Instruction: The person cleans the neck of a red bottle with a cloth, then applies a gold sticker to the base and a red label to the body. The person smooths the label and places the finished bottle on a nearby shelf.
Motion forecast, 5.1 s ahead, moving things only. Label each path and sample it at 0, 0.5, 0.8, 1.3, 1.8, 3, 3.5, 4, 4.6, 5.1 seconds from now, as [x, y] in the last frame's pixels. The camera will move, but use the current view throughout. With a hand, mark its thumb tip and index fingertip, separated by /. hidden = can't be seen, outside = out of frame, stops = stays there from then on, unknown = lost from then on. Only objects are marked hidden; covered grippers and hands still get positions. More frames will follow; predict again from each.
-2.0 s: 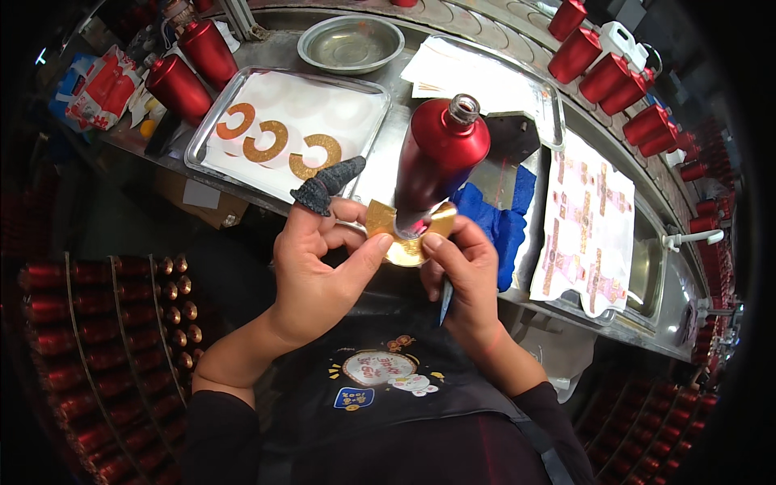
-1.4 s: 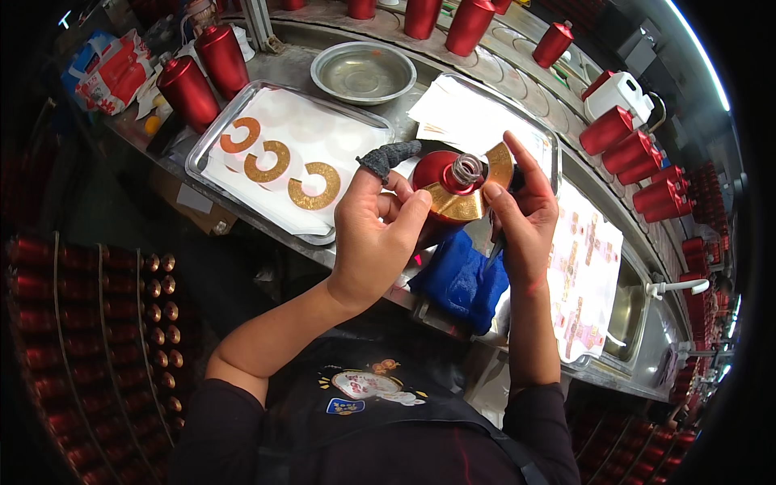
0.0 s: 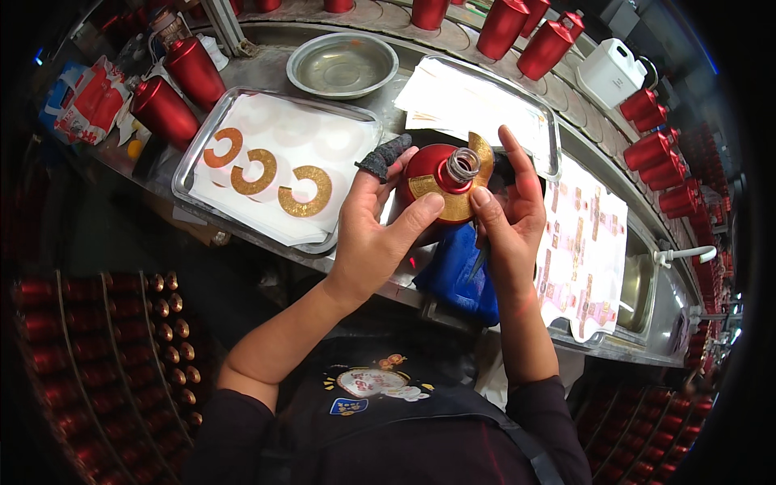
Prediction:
red bottle: [436, 192] [441, 190] [438, 190] [438, 191] [437, 192] [430, 200] [430, 200] [433, 205] [431, 209] [436, 210]
gold C-shaped sticker: [453, 206] [452, 207] [448, 204] [441, 207] [443, 203] [432, 192] [433, 191] [434, 205] [430, 213] [443, 221]
blue scraper card: [478, 262] [478, 261] [476, 256] [470, 264] [477, 260] [476, 247] [472, 237] [480, 250] [480, 258] [483, 259]
left hand: [435, 198]/[410, 150] [435, 200]/[408, 150] [445, 210]/[407, 148] [430, 186]/[406, 146] [450, 204]/[411, 158] [451, 247]/[428, 218] [448, 231]/[419, 174] [436, 241]/[429, 146] [434, 252]/[436, 155] [437, 231]/[435, 152]
right hand: [477, 190]/[504, 133] [478, 191]/[500, 135] [474, 183]/[496, 129] [458, 200]/[490, 135] [467, 194]/[491, 132] [470, 177]/[484, 129] [469, 166]/[473, 121] [470, 184]/[483, 125] [465, 195]/[482, 134] [481, 194]/[494, 154]

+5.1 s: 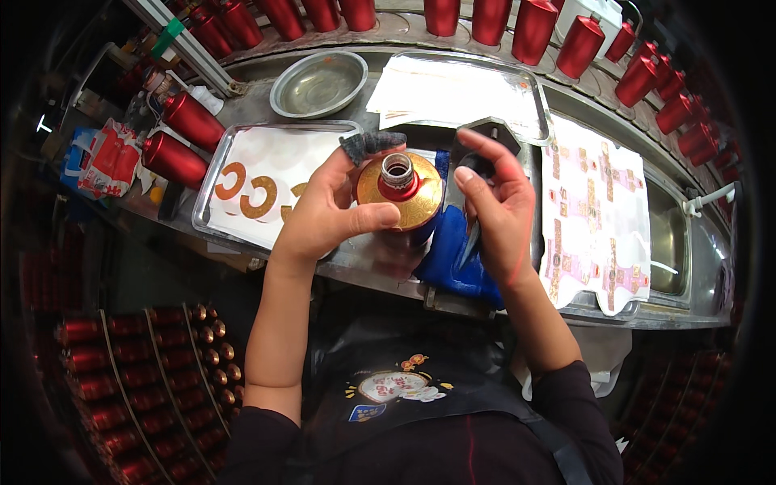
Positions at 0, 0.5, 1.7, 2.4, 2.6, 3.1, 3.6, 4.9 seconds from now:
blue scraper card: [469, 240] [465, 239] [454, 264] [464, 259] [487, 208] [469, 187] [472, 195] [413, 237]
left hand: [399, 219]/[398, 145] [410, 212]/[400, 156] [411, 210]/[397, 154] [414, 209]/[398, 155] [414, 213]/[397, 153] [411, 232]/[394, 161] [414, 236]/[397, 164] [441, 217]/[391, 166]
right hand: [451, 174]/[460, 132] [430, 176]/[425, 157] [419, 192]/[424, 168] [429, 198]/[428, 173] [478, 154]/[458, 160] [449, 185]/[459, 160] [463, 169]/[475, 149] [434, 247]/[414, 243]

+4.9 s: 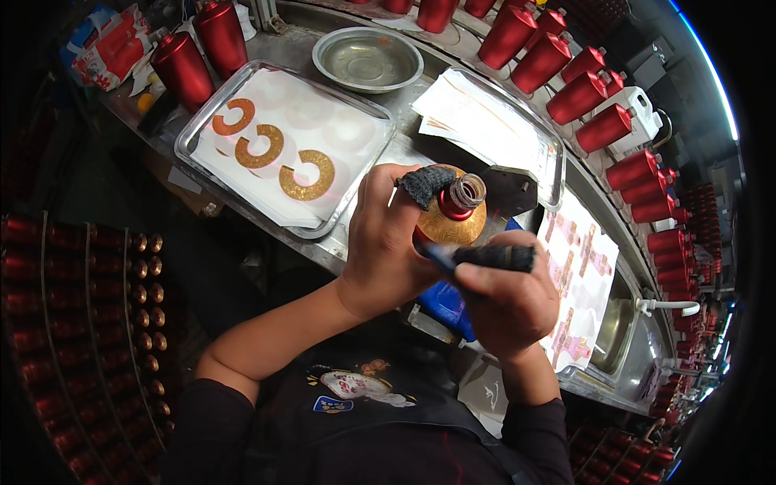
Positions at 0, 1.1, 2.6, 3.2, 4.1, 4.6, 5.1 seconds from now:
red bottle: [444, 212] [445, 209] [447, 211] [443, 214] [428, 210] [416, 216] [418, 217]
gold C-shaped sticker: [451, 224] [451, 220] [451, 223] [444, 222] [429, 221] [412, 232] [413, 233]
blue scraper card: [446, 258] [444, 242] [436, 261] [458, 236] [432, 275] [489, 205] [513, 217]
left hand: [459, 243]/[441, 179] [449, 245]/[442, 178] [459, 250]/[427, 171] [451, 262]/[452, 173] [446, 249]/[423, 183] [423, 263]/[417, 184] [409, 286]/[408, 167]
right hand: [457, 273]/[454, 267] [459, 261]/[458, 253] [444, 283]/[438, 273] [459, 257]/[467, 248] [455, 277]/[466, 262] [476, 195]/[490, 184] [492, 194]/[503, 184]

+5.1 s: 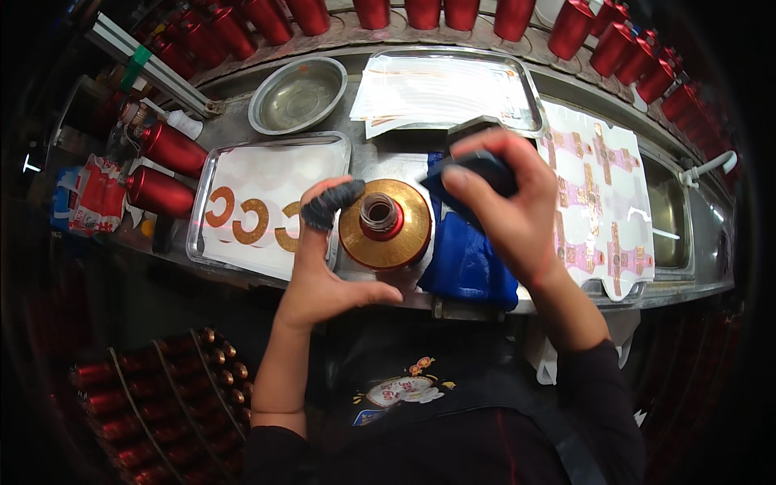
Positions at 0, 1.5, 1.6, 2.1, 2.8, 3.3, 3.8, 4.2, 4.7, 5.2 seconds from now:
red bottle: [386, 227] [391, 209] [390, 208] [393, 215] [393, 220] [393, 220] [397, 218] [393, 214] [395, 218] [388, 195]
gold C-shaped sticker: [388, 244] [394, 226] [393, 227] [397, 241] [397, 246] [403, 227] [421, 205] [418, 207] [416, 210] [377, 120]
blue scraper card: [470, 182] [438, 161] [431, 146] [440, 146] [419, 135] [425, 236] [415, 227] [417, 249] [406, 248] hidden
left hand: [407, 293]/[356, 186] [420, 264]/[374, 172] [413, 265]/[378, 169] [417, 271]/[368, 176] [406, 286]/[392, 182] [443, 242]/[383, 186] [435, 234]/[383, 165] [433, 238]/[374, 164] [435, 243]/[369, 188] [430, 214]/[355, 135]
right hand: [433, 173]/[443, 154] [421, 160]/[431, 145] [415, 148]/[424, 136] [411, 153]/[420, 139] [396, 151]/[398, 133] [435, 261]/[424, 255] [427, 245]/[425, 245] [423, 250]/[420, 251] [422, 273]/[405, 269] [489, 284]/[502, 246]

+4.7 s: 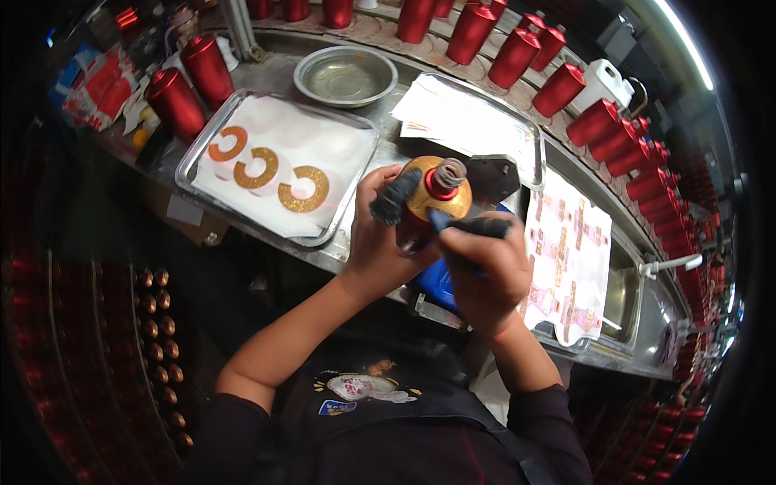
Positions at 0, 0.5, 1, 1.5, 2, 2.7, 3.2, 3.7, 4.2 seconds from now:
red bottle: [432, 201] [456, 172] [494, 248] [488, 236] stops
gold C-shaped sticker: [441, 205] [460, 117] [503, 190] [504, 184] [501, 184] [501, 184] hidden hidden hidden
blue scraper card: [445, 224] hidden hidden hidden hidden [559, 227] [539, 287] [510, 350] [511, 353]
thin gold strip sticker: hidden hidden hidden hidden hidden hidden [527, 283] [477, 298] [478, 295]
left hand: [442, 241]/[407, 172] [465, 206]/[428, 121] [513, 238]/[473, 194] [481, 217]/[440, 173] [405, 84]/[395, 71] [551, 124]/[547, 105] [502, 264]/[502, 221] [444, 284]/[436, 258] [455, 298]/[456, 225]
right hand: [445, 253]/[446, 238] [475, 290]/[493, 261] [469, 320]/[504, 272] [469, 322]/[496, 270] [505, 302]/[513, 268] [564, 189]/[577, 153] [544, 289]/[543, 295] [500, 306]/[502, 312] [504, 305]/[504, 310]

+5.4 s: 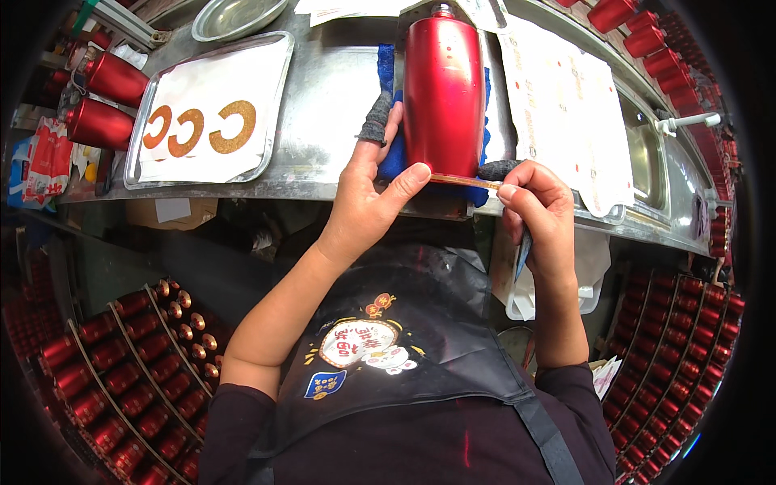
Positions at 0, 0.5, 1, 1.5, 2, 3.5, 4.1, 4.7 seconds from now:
left hand: [422, 165]/[389, 103] [428, 168]/[391, 103] [410, 161]/[386, 103] [424, 165]/[391, 103] [421, 219]/[412, 181] [408, 215]/[404, 179] [434, 201]/[455, 181] [403, 214]/[401, 178]
right hand: [501, 190]/[507, 197] [502, 189]/[505, 198] [503, 183]/[506, 194] [505, 183]/[507, 194] [497, 185]/[500, 194] [490, 190]/[494, 197] stops

